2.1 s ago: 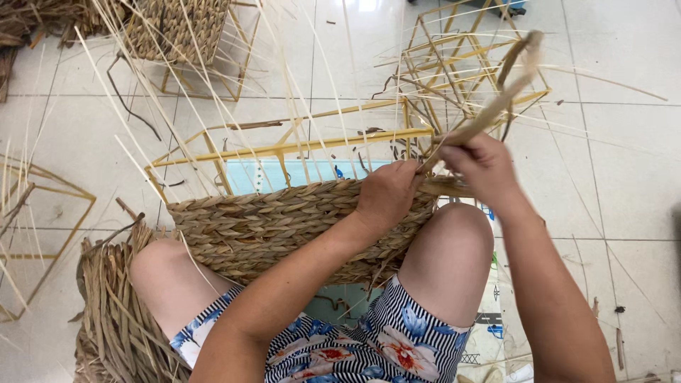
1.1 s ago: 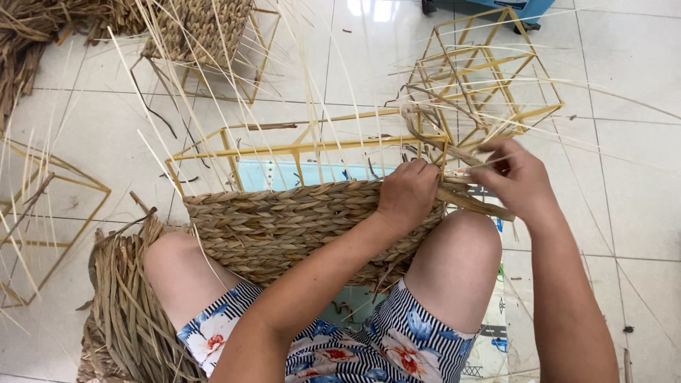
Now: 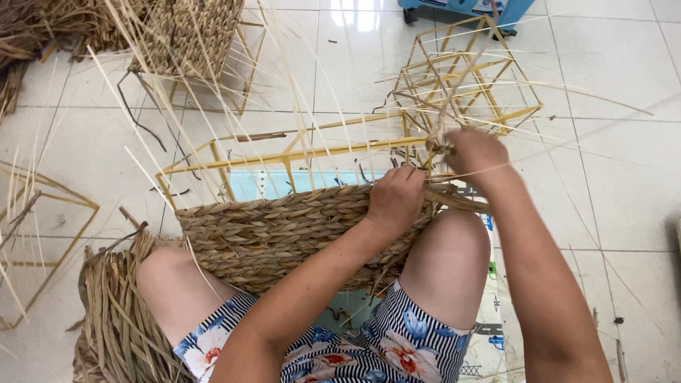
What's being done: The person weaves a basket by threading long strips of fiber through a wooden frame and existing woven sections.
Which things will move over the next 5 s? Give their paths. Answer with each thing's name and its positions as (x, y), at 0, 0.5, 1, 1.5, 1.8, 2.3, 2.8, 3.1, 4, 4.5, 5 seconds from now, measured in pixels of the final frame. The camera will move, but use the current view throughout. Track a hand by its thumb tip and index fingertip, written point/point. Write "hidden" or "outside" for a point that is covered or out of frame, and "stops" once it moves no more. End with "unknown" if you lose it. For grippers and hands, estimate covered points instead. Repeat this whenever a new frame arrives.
long dried fiber strip: (442, 126) (427, 130) (534, 108) (578, 144) (526, 161) (322, 313) (332, 317) (334, 320) (336, 316) (334, 283) (358, 283)
long dried fiber strip: (458, 201) (463, 202) (464, 202) (466, 198) (453, 195) (436, 191) (459, 181) (504, 124) (459, 137) (444, 144) (431, 142)
left hand: (417, 185)/(418, 184) (420, 184)/(422, 177) (417, 181)/(420, 176) (442, 153)/(438, 155) (417, 181)/(416, 175) (385, 195)/(406, 173) (392, 193)/(396, 189) (392, 193)/(395, 189) (405, 177)/(401, 177) (401, 173)/(407, 164) (404, 177)/(404, 168)
right hand: (452, 152)/(447, 143) (441, 156)/(435, 143) (592, 126)/(587, 126) (652, 118)/(619, 119) (436, 186)/(433, 167) (453, 205)/(440, 176) (442, 209)/(443, 192) (440, 198)/(439, 175) (429, 176)/(428, 174) (423, 176)/(419, 179) (422, 177)/(421, 184)

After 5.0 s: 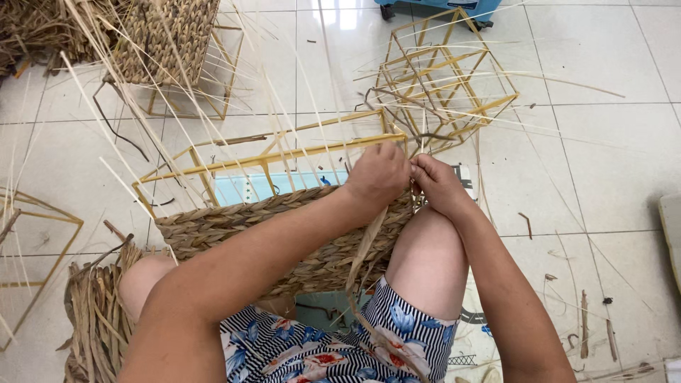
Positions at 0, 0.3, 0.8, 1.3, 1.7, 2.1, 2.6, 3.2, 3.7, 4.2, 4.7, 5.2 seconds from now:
long dried fiber strip: (353, 279) (356, 283) (368, 236) (354, 268) (355, 253) (403, 239) (358, 238) (246, 213) (237, 229) (264, 185) (263, 199) (265, 230)
long dried fiber strip: (415, 133) (375, 152) (296, 210) (239, 207) (323, 257) (330, 262) (321, 236) (320, 261) (299, 247) (277, 232) (325, 202) (353, 186)
left hand: (390, 170)/(390, 162) (397, 194)/(394, 189) (330, 293)/(333, 279) (232, 216)/(242, 204) (303, 252)/(316, 239) (397, 189)/(396, 177) (306, 170)/(268, 112) (363, 184)/(357, 179) (342, 182)/(346, 171) (360, 183)/(364, 172) (371, 192)/(385, 183) (343, 191)/(341, 182)
right hand: (409, 169)/(409, 176) (410, 171)/(409, 175) (406, 166)/(410, 166) (407, 186)/(397, 170) (413, 180)/(403, 167) (416, 181)/(407, 170) (389, 162)/(395, 155) (397, 170)/(397, 165) (395, 157)/(399, 156) (378, 167)/(384, 162) (377, 172)/(382, 164) (375, 162)/(371, 156)

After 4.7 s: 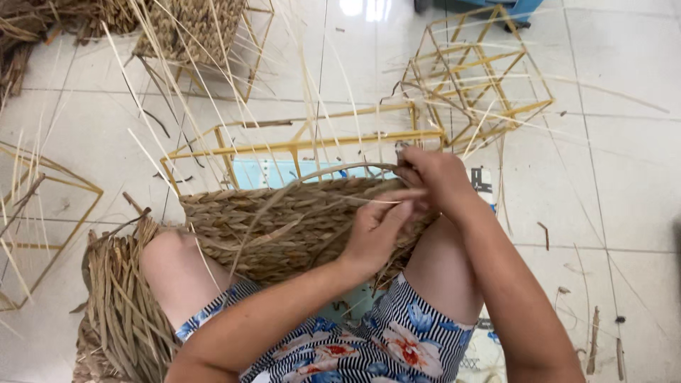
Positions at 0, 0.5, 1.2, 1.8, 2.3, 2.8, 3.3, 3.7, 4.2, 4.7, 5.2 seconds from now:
long dried fiber strip: (287, 189) (287, 220) (294, 209) (299, 199) (295, 178) (280, 191) (263, 205) (249, 218) (270, 222) (246, 200) (243, 225)
long dried fiber strip: (351, 199) (380, 186) (318, 219) (264, 249) (300, 159) (367, 192) hidden hidden hidden (255, 238) (249, 239)
left hand: (401, 194)/(416, 187) (368, 190)/(368, 181) (345, 187)/(339, 181) (355, 219)/(355, 220) (371, 182)/(381, 199) (350, 188)/(353, 183) (345, 177)/(345, 172) (344, 185)/(343, 179) (361, 178)/(364, 168) (349, 199)/(355, 181) (343, 201)/(334, 190)
right hand: (404, 174)/(409, 167) (403, 164)/(400, 159) (385, 182)/(387, 171) (387, 177)/(394, 174) (388, 178)/(394, 168) (387, 176)/(382, 168) (384, 170)/(389, 164) (371, 180)/(376, 176) (383, 181)/(385, 176) (371, 181)/(367, 174) (367, 170)/(365, 165)

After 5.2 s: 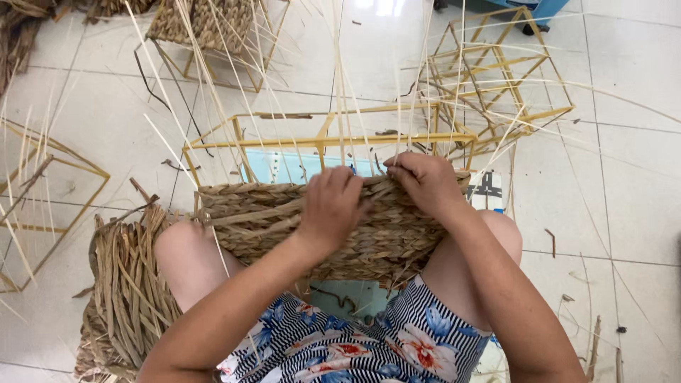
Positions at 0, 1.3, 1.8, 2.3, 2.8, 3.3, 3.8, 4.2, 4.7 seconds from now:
long dried fiber strip: (261, 216) (290, 218) (252, 203) (217, 167) (253, 148) (269, 143) (254, 132) (250, 121) (260, 127)
long dried fiber strip: (266, 231) (301, 177) (294, 135) (339, 211) (361, 117) (367, 195) (363, 196) (348, 182) (232, 133)
left hand: (363, 197)/(355, 186) (370, 160)/(371, 162) (335, 187)/(343, 157) (325, 184)/(321, 182) (356, 188)/(356, 182) (357, 203)/(361, 197) (342, 201)/(343, 191) (327, 184)/(322, 180) (355, 165)/(354, 162)
right hand: (391, 167)/(389, 162) (389, 183)/(393, 177) (378, 180)/(376, 172) (374, 173)/(375, 170) (375, 177)/(375, 172) (374, 176)/(377, 171) (375, 170)/(378, 166) (364, 182)/(370, 173) (372, 187)/(375, 180)

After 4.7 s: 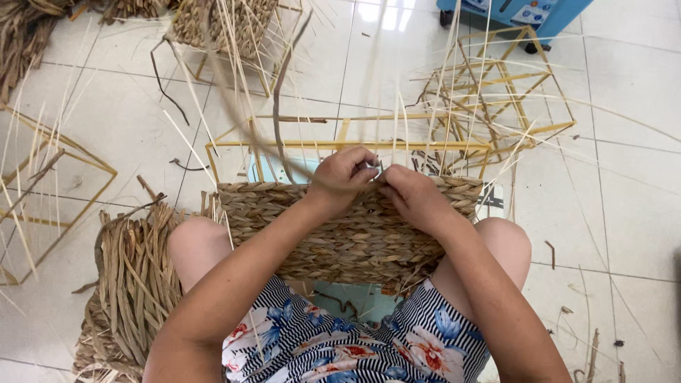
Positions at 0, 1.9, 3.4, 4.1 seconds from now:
long dried fiber strip: (277, 128) (261, 169) (233, 164) (242, 171)
long dried fiber strip: (250, 133) (284, 213) (264, 223) (210, 191)
left hand: (366, 168)/(365, 164) (320, 238)/(324, 229) (331, 193)/(333, 185) (325, 186)/(325, 182)
right hand: (382, 189)/(385, 182) (358, 177)/(362, 173) (356, 175)/(359, 172) (344, 184)/(348, 176)

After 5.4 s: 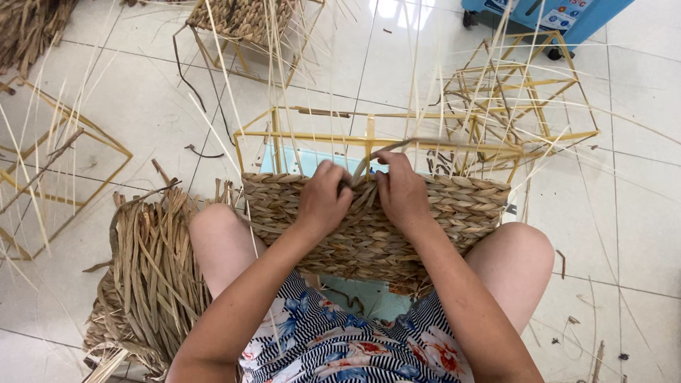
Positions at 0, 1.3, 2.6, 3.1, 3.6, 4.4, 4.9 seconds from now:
partly woven basket on yellow frame: (372, 207) (374, 210) (382, 206) stops
long dried fiber strip: (383, 150) (323, 174) (254, 189) (338, 165) (306, 122) (244, 81) (268, 196)
long dried fiber strip: (360, 199) (340, 215) hidden (332, 187) (335, 215) (349, 203) (350, 198)
left hand: (346, 188)/(345, 182) (271, 187)/(274, 181) (344, 180)/(347, 173) (323, 165)/(327, 154) (355, 172)/(356, 161) (327, 169)/(319, 141) (326, 205)/(327, 202)
right hand: (377, 172)/(377, 153) (397, 183)/(397, 171) (382, 172)/(380, 171) (364, 181)/(366, 175) (374, 182)/(377, 176) (364, 180)/(366, 176) (366, 179)/(368, 175)

